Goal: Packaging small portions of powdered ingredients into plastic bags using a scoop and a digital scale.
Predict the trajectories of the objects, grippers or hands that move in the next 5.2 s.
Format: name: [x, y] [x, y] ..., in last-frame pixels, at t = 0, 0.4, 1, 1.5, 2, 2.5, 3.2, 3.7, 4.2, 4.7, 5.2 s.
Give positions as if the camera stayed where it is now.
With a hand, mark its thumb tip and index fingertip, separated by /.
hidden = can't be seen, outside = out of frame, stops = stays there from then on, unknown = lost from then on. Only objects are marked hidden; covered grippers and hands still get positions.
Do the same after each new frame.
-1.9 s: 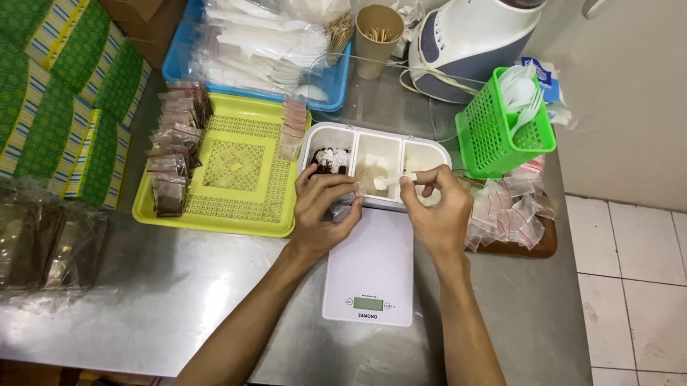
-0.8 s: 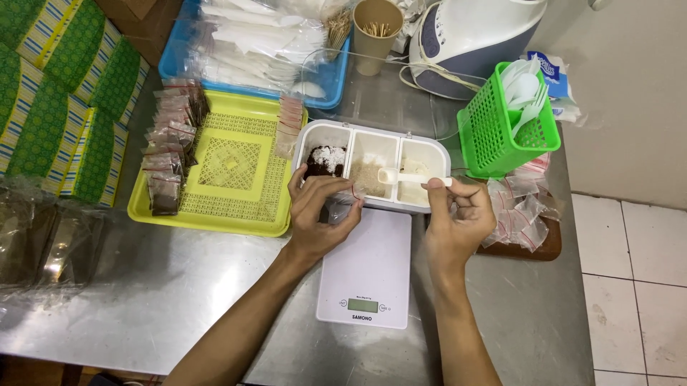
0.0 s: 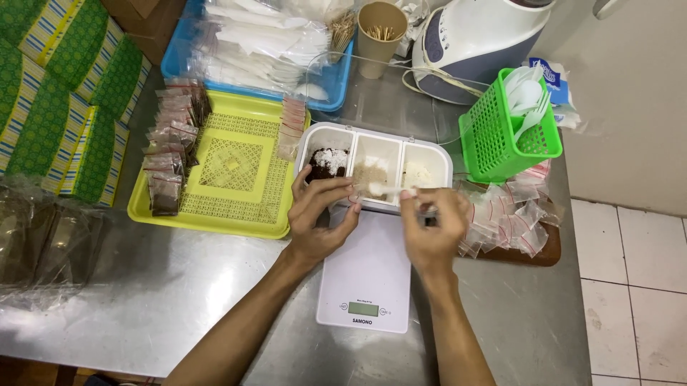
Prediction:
small white plastic scoop: [393, 190] [392, 190] [394, 191] [384, 189] [401, 180] [382, 198] [401, 186] [381, 193] [407, 183] [405, 184] [384, 195]
left hand: [361, 202]/[355, 193] [361, 201]/[354, 189] [362, 203]/[355, 190] [357, 202]/[344, 189] [361, 202]/[349, 191] [365, 203]/[354, 192] [351, 199]/[339, 190] [355, 200]/[345, 192] [362, 202]/[351, 190] stops
right hand: [404, 193]/[414, 202] [411, 189]/[418, 196] [418, 197]/[427, 205] [397, 188]/[401, 199] [425, 179]/[434, 186] [400, 198]/[409, 209] [417, 188]/[424, 201] [392, 193]/[397, 201] [439, 190]/[445, 203] [428, 191]/[432, 202] [396, 194]/[401, 205]

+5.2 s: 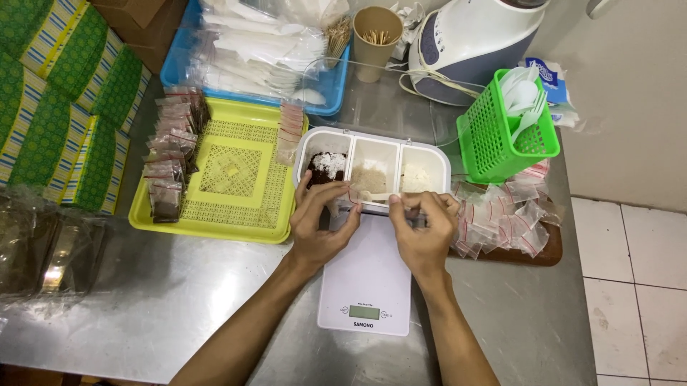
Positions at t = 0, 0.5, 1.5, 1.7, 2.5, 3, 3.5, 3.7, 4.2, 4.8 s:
small white plastic scoop: [381, 197] [405, 186] [400, 190] [407, 187] [377, 197] [407, 186] [401, 190] [395, 192] [388, 194] [396, 194]
right hand: [393, 195]/[398, 207] [437, 192]/[441, 203] [424, 191]/[429, 200] [443, 194]/[446, 205] [388, 197]/[393, 209] [438, 188]/[443, 198] [427, 196]/[433, 209] [412, 196]/[415, 206] [408, 193]/[414, 202] [424, 200]/[431, 213]

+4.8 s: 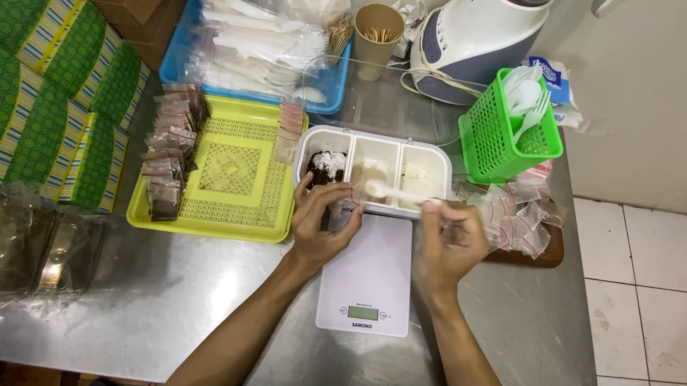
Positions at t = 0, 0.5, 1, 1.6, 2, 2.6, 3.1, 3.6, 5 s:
small white plastic scoop: [396, 194] [385, 196] [400, 189] [403, 190] [375, 197] [406, 186] [403, 188] [381, 196] [378, 196]
right hand: [425, 201]/[432, 213] [396, 197]/[402, 210] [426, 190]/[430, 198] [434, 196]/[439, 209] [385, 195]/[387, 206] [437, 191]/[440, 200] [431, 192]/[437, 203] [396, 198]/[402, 206] [386, 198]/[387, 213]

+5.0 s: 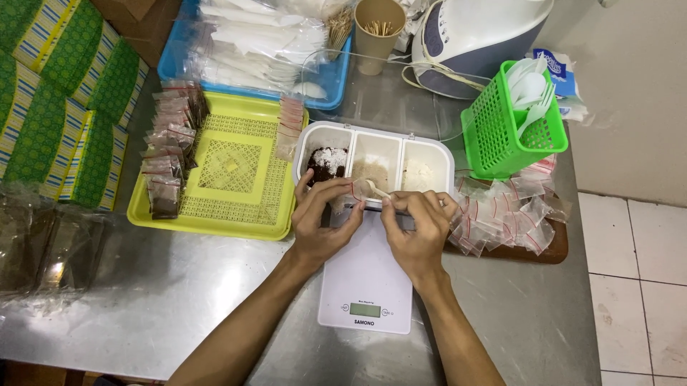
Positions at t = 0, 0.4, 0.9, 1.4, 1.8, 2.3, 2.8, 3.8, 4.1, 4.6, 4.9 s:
small white plastic scoop: [380, 193] [398, 187] [376, 195] [407, 183] [407, 184] [383, 192] [376, 196] [407, 185] [398, 185] [392, 187] [402, 184]
right hand: [387, 194]/[389, 209] [420, 190]/[424, 199] [387, 195]/[390, 208] [442, 192]/[444, 200] [436, 194]/[441, 206] [403, 195]/[411, 203] [385, 195]/[388, 206] [439, 195]/[445, 210] [417, 190]/[422, 201] [408, 189]/[413, 197] [428, 186]/[433, 195]

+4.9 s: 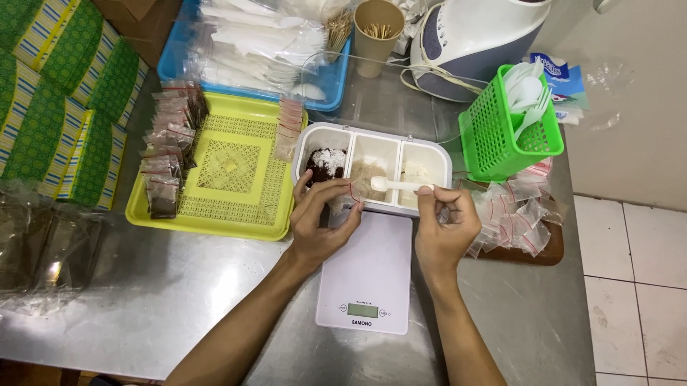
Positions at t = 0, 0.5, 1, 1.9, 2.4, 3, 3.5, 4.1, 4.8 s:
small white plastic scoop: [400, 186] [393, 190] [374, 196] [382, 197] [374, 197] [403, 186] [402, 186] [390, 190] [395, 190]
right hand: [426, 188]/[431, 196] [425, 197]/[434, 211] [386, 195]/[388, 207] [410, 202]/[418, 214] [385, 198]/[387, 209] [435, 194]/[439, 202] [426, 194]/[433, 202] [413, 193]/[419, 204] [426, 197]/[431, 210]

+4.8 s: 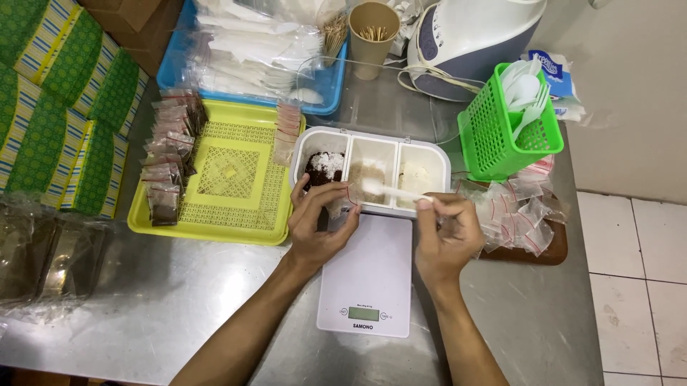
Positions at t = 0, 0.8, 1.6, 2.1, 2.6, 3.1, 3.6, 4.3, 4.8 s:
right hand: [425, 198]/[430, 212] [421, 192]/[426, 202] [424, 197]/[430, 209] [401, 198]/[406, 208] [432, 196]/[437, 208] [409, 196]/[414, 211] [415, 196]/[419, 204] [434, 196]/[438, 211] [393, 198]/[392, 214]

